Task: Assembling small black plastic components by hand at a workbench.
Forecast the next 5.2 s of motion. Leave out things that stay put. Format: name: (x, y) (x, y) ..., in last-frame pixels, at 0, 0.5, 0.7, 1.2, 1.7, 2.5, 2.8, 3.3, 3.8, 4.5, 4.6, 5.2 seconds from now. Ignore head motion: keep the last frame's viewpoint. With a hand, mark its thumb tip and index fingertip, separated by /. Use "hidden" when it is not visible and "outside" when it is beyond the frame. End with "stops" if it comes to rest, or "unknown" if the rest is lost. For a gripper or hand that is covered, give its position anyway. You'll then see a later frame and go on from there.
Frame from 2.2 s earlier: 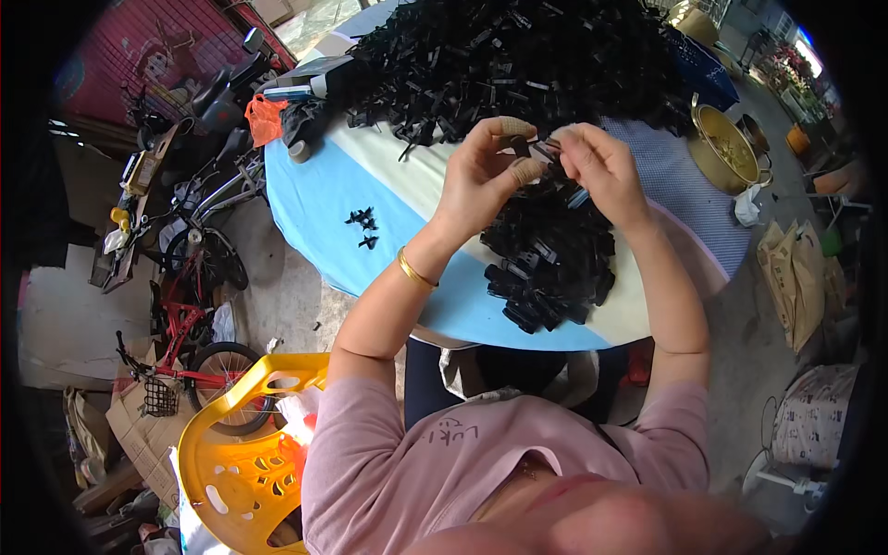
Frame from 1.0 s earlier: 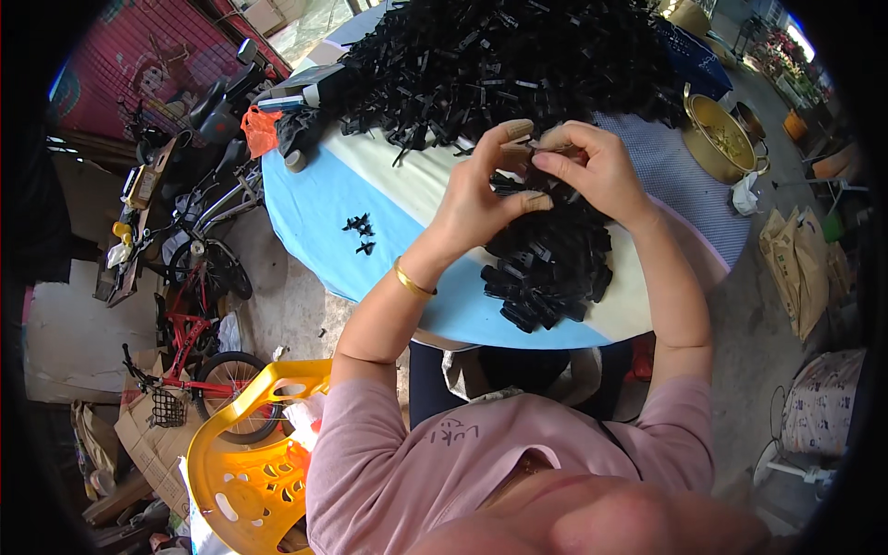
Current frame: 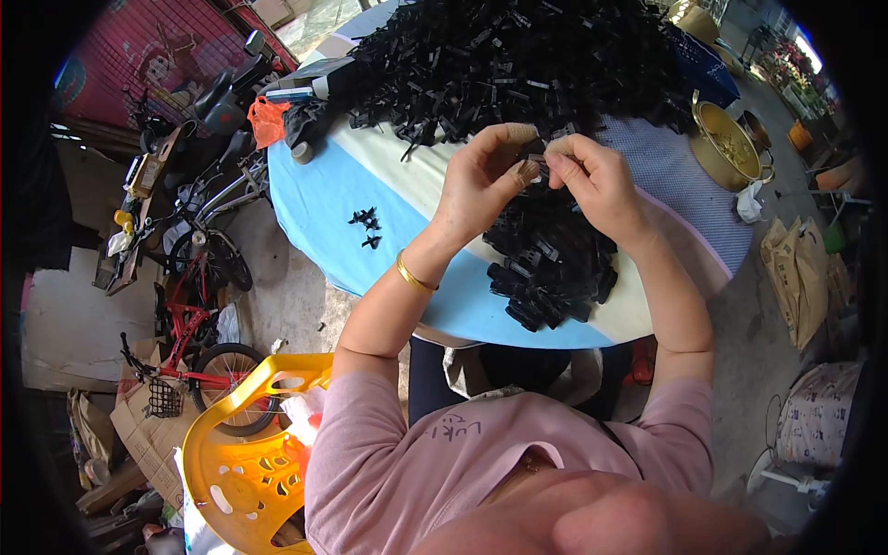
black plastic clip piece: hidden hidden hidden (563, 147) (563, 147) (553, 148) (558, 144) (529, 149) (527, 153) (533, 165) (534, 163) (557, 181)
left hand: (536, 166)/(529, 141) (540, 169)/(533, 146) (544, 175)/(539, 141) (557, 215)/(571, 200) (536, 178)/(547, 166) (524, 162)/(527, 131) (546, 183)/(544, 140) (531, 164)/(524, 125) (538, 172)/(529, 134) (538, 174)/(533, 148) (541, 175)/(535, 143) (539, 215)/(544, 148)
right hand: (552, 159)/(548, 164) (556, 155)/(554, 166) (600, 129)/(597, 125) (583, 162)/(576, 145) (582, 139)/(581, 111) (578, 160)/(570, 139) (576, 152)/(569, 130) (558, 160)/(551, 143) (547, 163)/(538, 157) (549, 176)/(545, 183) (552, 170)/(548, 177) (568, 175)/(557, 156)

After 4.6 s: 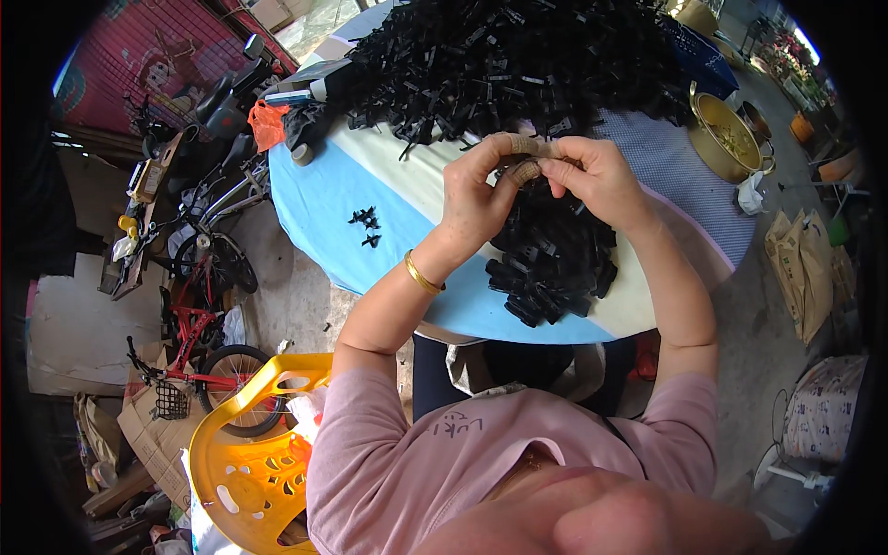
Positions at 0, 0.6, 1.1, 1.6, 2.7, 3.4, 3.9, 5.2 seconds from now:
black plastic clip piece: (527, 158) (550, 176) (532, 147) (533, 151) hidden hidden hidden hidden
black plastic clip piece: hidden hidden hidden hidden (565, 143) (550, 131) (535, 142) (553, 147)
left hand: (535, 170)/(528, 139) (533, 210)/(537, 144) (534, 170)/(523, 163) (535, 169)/(530, 142) (550, 190)/(553, 177) (515, 140)/(525, 130) (524, 155)/(524, 128) (530, 184)/(531, 133)
right hand: (546, 165)/(542, 172) (560, 169)/(550, 151) (559, 152)/(551, 140) (549, 158)/(545, 167) (579, 150)/(580, 138) (574, 144)/(567, 119) (566, 145)/(562, 118) (569, 141)/(561, 129)

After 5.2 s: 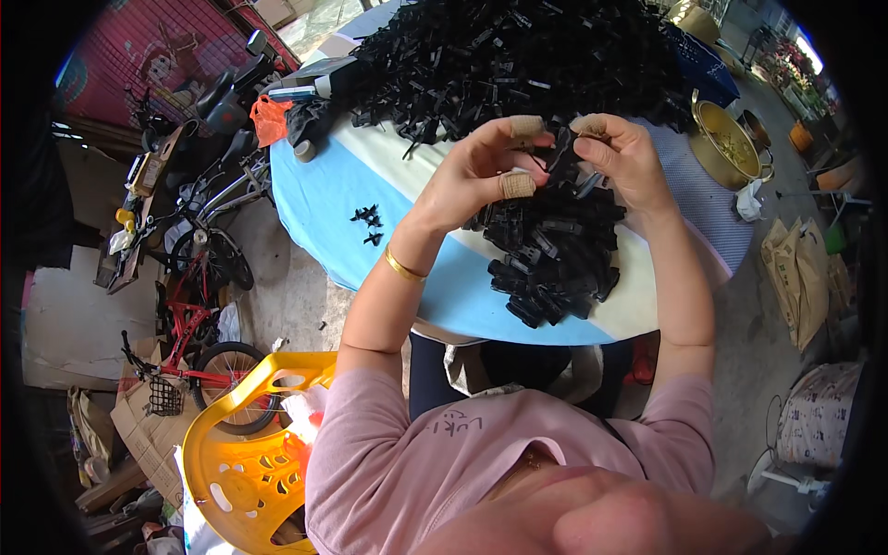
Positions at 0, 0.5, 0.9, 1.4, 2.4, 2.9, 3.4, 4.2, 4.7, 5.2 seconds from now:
black plastic clip piece: (561, 148) (542, 155) (537, 148) (543, 156) hidden hidden hidden hidden hidden hidden
black plastic clip piece: hidden hidden hidden hidden (530, 140) (532, 145) (536, 157) (557, 172) (537, 148) (540, 154)
left hand: (538, 185)/(539, 134) (539, 174)/(533, 161) (537, 165)/(532, 139) (548, 174)/(537, 146) (551, 171)/(528, 109) (547, 166)/(538, 128) (541, 173)/(538, 146) (540, 199)/(548, 169) (542, 167)/(526, 155) (536, 170)/(533, 149)
right hand: (577, 144)/(568, 132) (557, 158)/(548, 144) (551, 161)/(546, 166) (576, 145)/(571, 146) (551, 144)/(539, 144) (550, 152)/(536, 149) (546, 157)/(533, 162) (571, 159)/(561, 146) (559, 155)/(553, 155) (550, 163)/(549, 174)

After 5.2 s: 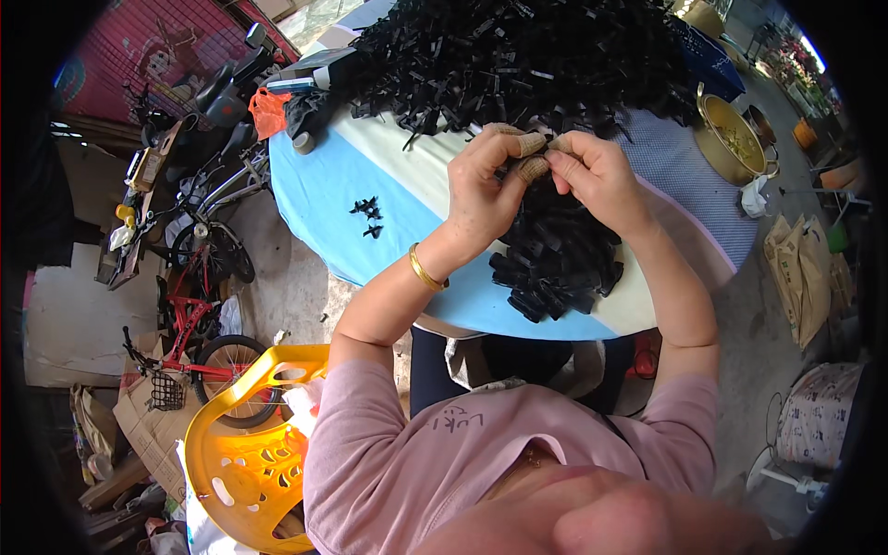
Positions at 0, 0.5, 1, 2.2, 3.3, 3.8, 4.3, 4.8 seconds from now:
black plastic clip piece: hidden (599, 125) (540, 149) (543, 136) (536, 168) (538, 145) hidden hidden
left hand: (535, 163)/(533, 142) (578, 243)/(588, 209) (556, 179)/(534, 101) (545, 156)/(522, 110) (538, 174)/(534, 168) (541, 164)/(534, 138) (570, 204)/(571, 163) (549, 158)/(555, 139)
right hand: (550, 156)/(550, 167) (614, 131)/(609, 114) (560, 142)/(562, 136) (556, 135)/(549, 135) (559, 160)/(549, 148) (552, 154)/(547, 161) (610, 113)/(606, 104) (604, 119)/(612, 113)

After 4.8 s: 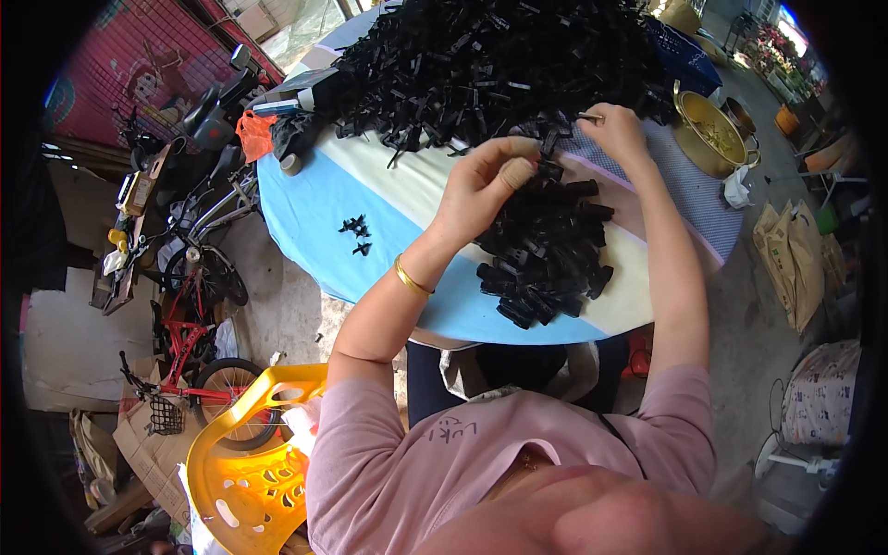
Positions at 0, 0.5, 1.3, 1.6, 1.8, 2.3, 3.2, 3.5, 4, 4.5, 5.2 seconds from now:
black plastic clip piece: (569, 121) (509, 170) (513, 153) (506, 143) (492, 144) (518, 149) (517, 160) hidden hidden hidden hidden
black plastic clip piece: hidden hidden hidden hidden hidden hidden hidden (558, 128) (557, 127) (515, 152) (510, 145)
left hand: (529, 166)/(534, 147) (500, 162)/(531, 152) (513, 169)/(506, 149) (510, 160)/(499, 127) (477, 134)/(485, 109) (517, 162)/(519, 127) (523, 174)/(509, 147) (540, 190)/(526, 146) (542, 194)/(541, 166) (524, 178)/(514, 114) (519, 167)/(503, 131)
right hand: (583, 124)/(591, 117) (535, 186)/(528, 171) (524, 159)/(519, 171) (523, 157)/(520, 159) (525, 160)/(528, 145) (531, 162)/(532, 150) (527, 161)/(517, 164) (580, 118)/(572, 113) (573, 131)/(576, 126) (521, 165)/(522, 165) (530, 158)/(522, 161)

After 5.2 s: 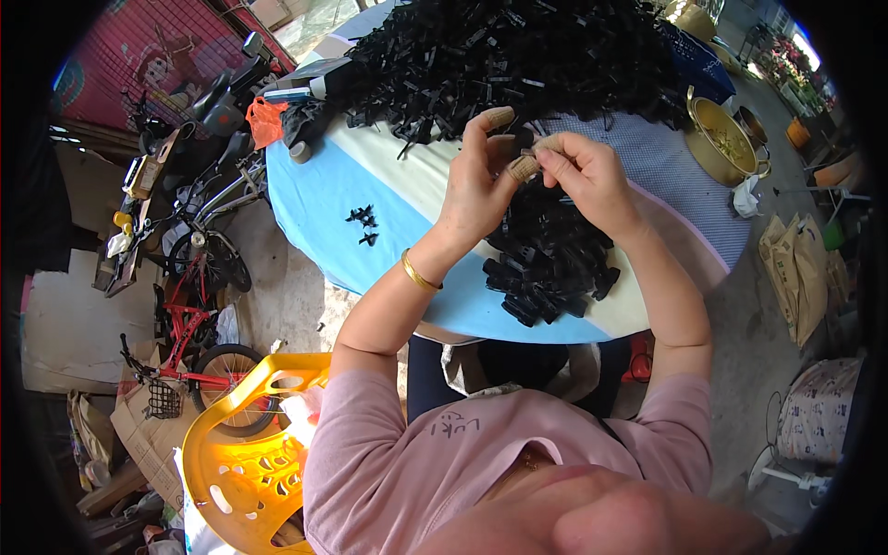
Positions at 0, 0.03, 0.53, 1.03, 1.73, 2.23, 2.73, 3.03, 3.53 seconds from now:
black plastic clip piece: hidden hidden hidden hidden hidden hidden hidden (581, 156) (532, 161)
left hand: (532, 164)/(518, 127) (532, 164)/(517, 126) (531, 170)/(524, 151) (494, 129)/(505, 114) (545, 177)/(539, 129) (536, 166)/(527, 134) (550, 186)/(541, 141) (564, 218)/(564, 198) (520, 148)/(539, 142)
right hand: (543, 155)/(536, 158) (543, 156)/(536, 158) (541, 159)/(542, 174) (542, 170)/(545, 150) (543, 156)/(545, 153) (541, 156)/(536, 167) (576, 139)/(573, 137) (586, 167)/(591, 157) (559, 159)/(555, 142)

